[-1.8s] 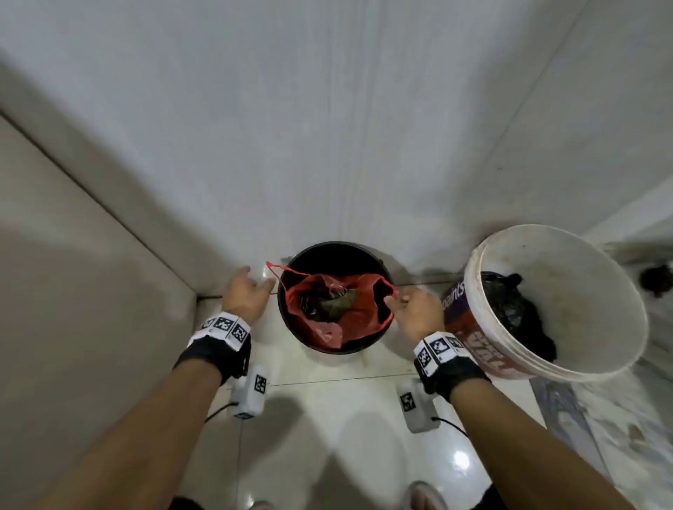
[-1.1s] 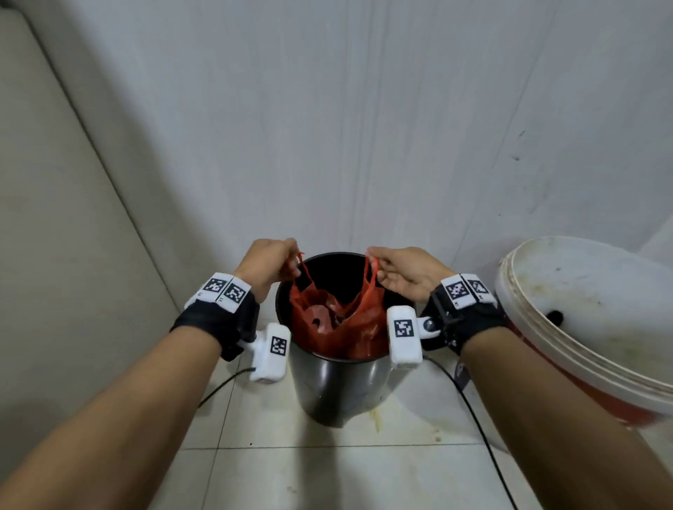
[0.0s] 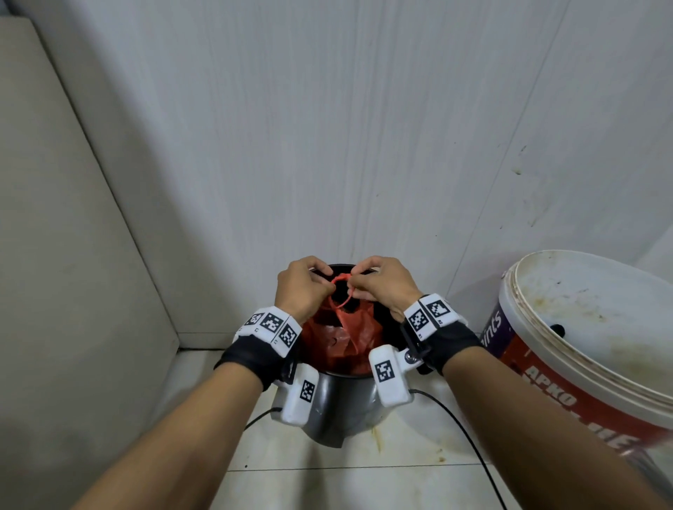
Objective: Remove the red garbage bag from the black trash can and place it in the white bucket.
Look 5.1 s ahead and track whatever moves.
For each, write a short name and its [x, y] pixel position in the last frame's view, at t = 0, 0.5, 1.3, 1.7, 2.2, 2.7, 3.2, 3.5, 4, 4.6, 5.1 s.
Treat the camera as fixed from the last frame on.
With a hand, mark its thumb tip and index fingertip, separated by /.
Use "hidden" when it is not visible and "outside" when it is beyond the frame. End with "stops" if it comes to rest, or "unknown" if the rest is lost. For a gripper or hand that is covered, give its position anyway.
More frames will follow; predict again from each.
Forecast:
red garbage bag: [342, 334] [345, 338] [345, 338] [346, 343] [348, 341] [348, 341] [350, 340] [348, 341] stops
left hand: [333, 287]/[332, 276] [304, 296]/[311, 288] [319, 294]/[337, 286] [342, 297]/[340, 301] [318, 298]/[316, 296] [327, 295]/[330, 294] [316, 293]/[321, 293] [331, 306]/[335, 308] [309, 304]/[314, 309] [314, 316]/[318, 319] [320, 315]/[316, 317]
right hand: [351, 281]/[352, 275] [371, 300]/[365, 295] [374, 281]/[361, 276] [346, 307]/[326, 286] [365, 298]/[365, 300] [355, 297]/[354, 300] [379, 290]/[373, 290] [351, 303]/[350, 302] [380, 315]/[378, 313] [360, 321]/[355, 320] [368, 316]/[369, 315]

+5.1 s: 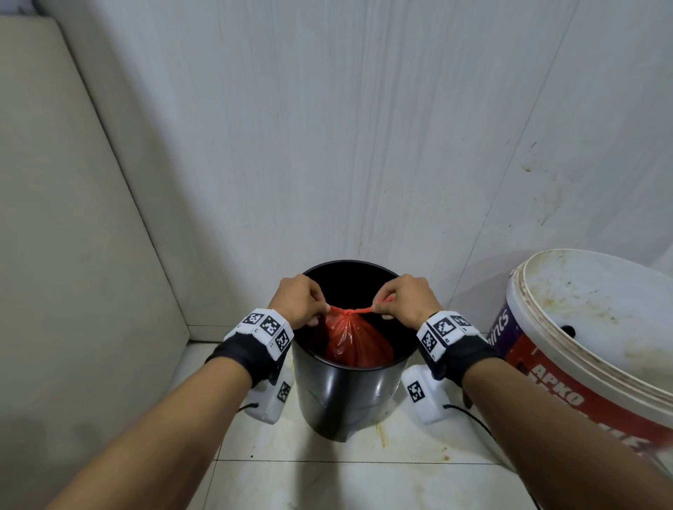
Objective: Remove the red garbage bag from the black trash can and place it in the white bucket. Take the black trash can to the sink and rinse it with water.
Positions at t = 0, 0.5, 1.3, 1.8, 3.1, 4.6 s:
red garbage bag: [353, 340] [350, 335] [349, 331] [347, 271] hidden [588, 299]
left hand: [326, 309]/[322, 311] [345, 283]/[344, 281] [272, 284]/[275, 284] unknown
right hand: [374, 311]/[374, 309] [345, 303]/[339, 285] [357, 283]/[352, 281] [375, 233]/[366, 238] unknown

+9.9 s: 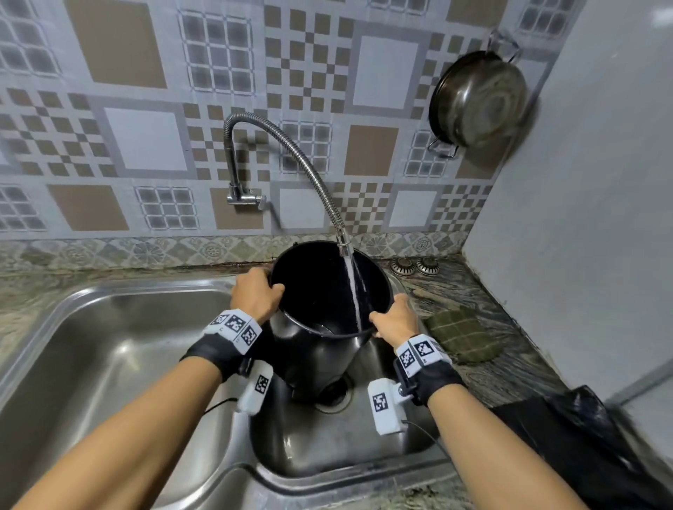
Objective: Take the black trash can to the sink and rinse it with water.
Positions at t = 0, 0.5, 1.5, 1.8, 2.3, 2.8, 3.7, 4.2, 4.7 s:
black trash can: [327, 318] [321, 324] [310, 330] [318, 332] [317, 320] [312, 323] [326, 322] [323, 332] [324, 326]
left hand: [277, 288]/[277, 287] [263, 280]/[252, 283] [249, 285]/[258, 269] [263, 280]/[249, 308] [268, 291]/[254, 299] [249, 287]/[245, 293] [286, 291]/[273, 293] [261, 286]/[270, 272] [303, 304]/[280, 311]
right hand: [368, 314]/[385, 305] [374, 307]/[377, 317] [365, 299]/[364, 295] [371, 300]/[373, 311] [355, 304]/[359, 323] [367, 297]/[367, 299] [361, 311]/[368, 323] [378, 309]/[377, 305] [375, 320]/[377, 320]

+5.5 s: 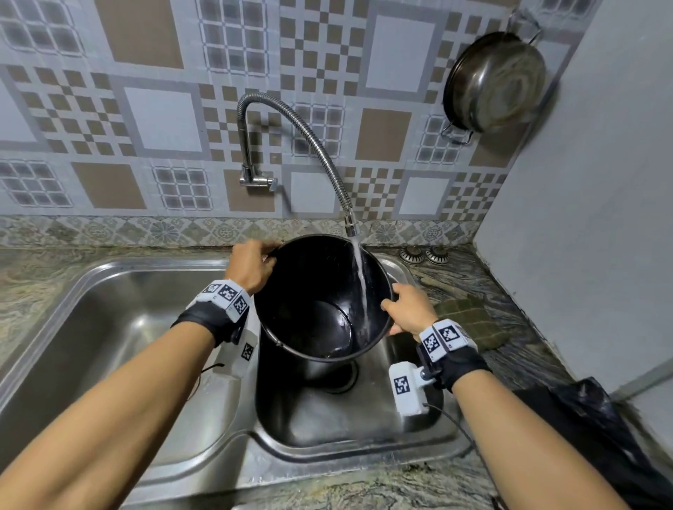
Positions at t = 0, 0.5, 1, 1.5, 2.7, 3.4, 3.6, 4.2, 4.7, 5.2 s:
black trash can: [323, 305] [332, 303] [319, 306] [324, 304] [327, 308] [322, 319] [313, 311] [324, 305] [310, 318] [322, 311]
left hand: [271, 261]/[277, 247] [293, 287]/[277, 281] [258, 264]/[273, 248] [301, 290]/[279, 294] [292, 276]/[268, 297] [259, 272]/[264, 272] [252, 266]/[262, 254] [283, 286]/[272, 292] [251, 272]/[259, 267] [292, 289]/[269, 304]
right hand: [382, 304]/[376, 301] [372, 305]/[371, 312] [375, 299]/[372, 289] [371, 300]/[374, 297] [376, 300]/[373, 301] [376, 300]/[378, 299] [369, 295]/[366, 295] [355, 309]/[364, 312] [365, 300]/[366, 298] [373, 302]/[373, 305]

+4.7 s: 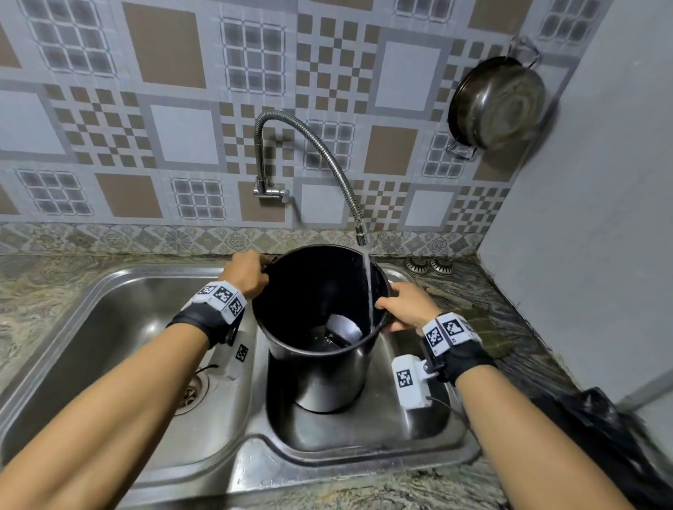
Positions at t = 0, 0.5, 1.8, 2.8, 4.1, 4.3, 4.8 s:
black trash can: [321, 324] [332, 317] [331, 345] [465, 401] [490, 417] [483, 402] [418, 365]
left hand: [264, 278]/[271, 274] [305, 296]/[282, 310] [344, 298]/[352, 289] [400, 309]/[393, 288] [361, 357]/[358, 348] [355, 361]/[357, 359] [314, 332]/[315, 325]
right hand: [374, 307]/[375, 305] [381, 310]/[382, 312] [395, 274]/[396, 292] [569, 457]/[571, 437] outside [657, 399]/outside [545, 351]/[564, 329]

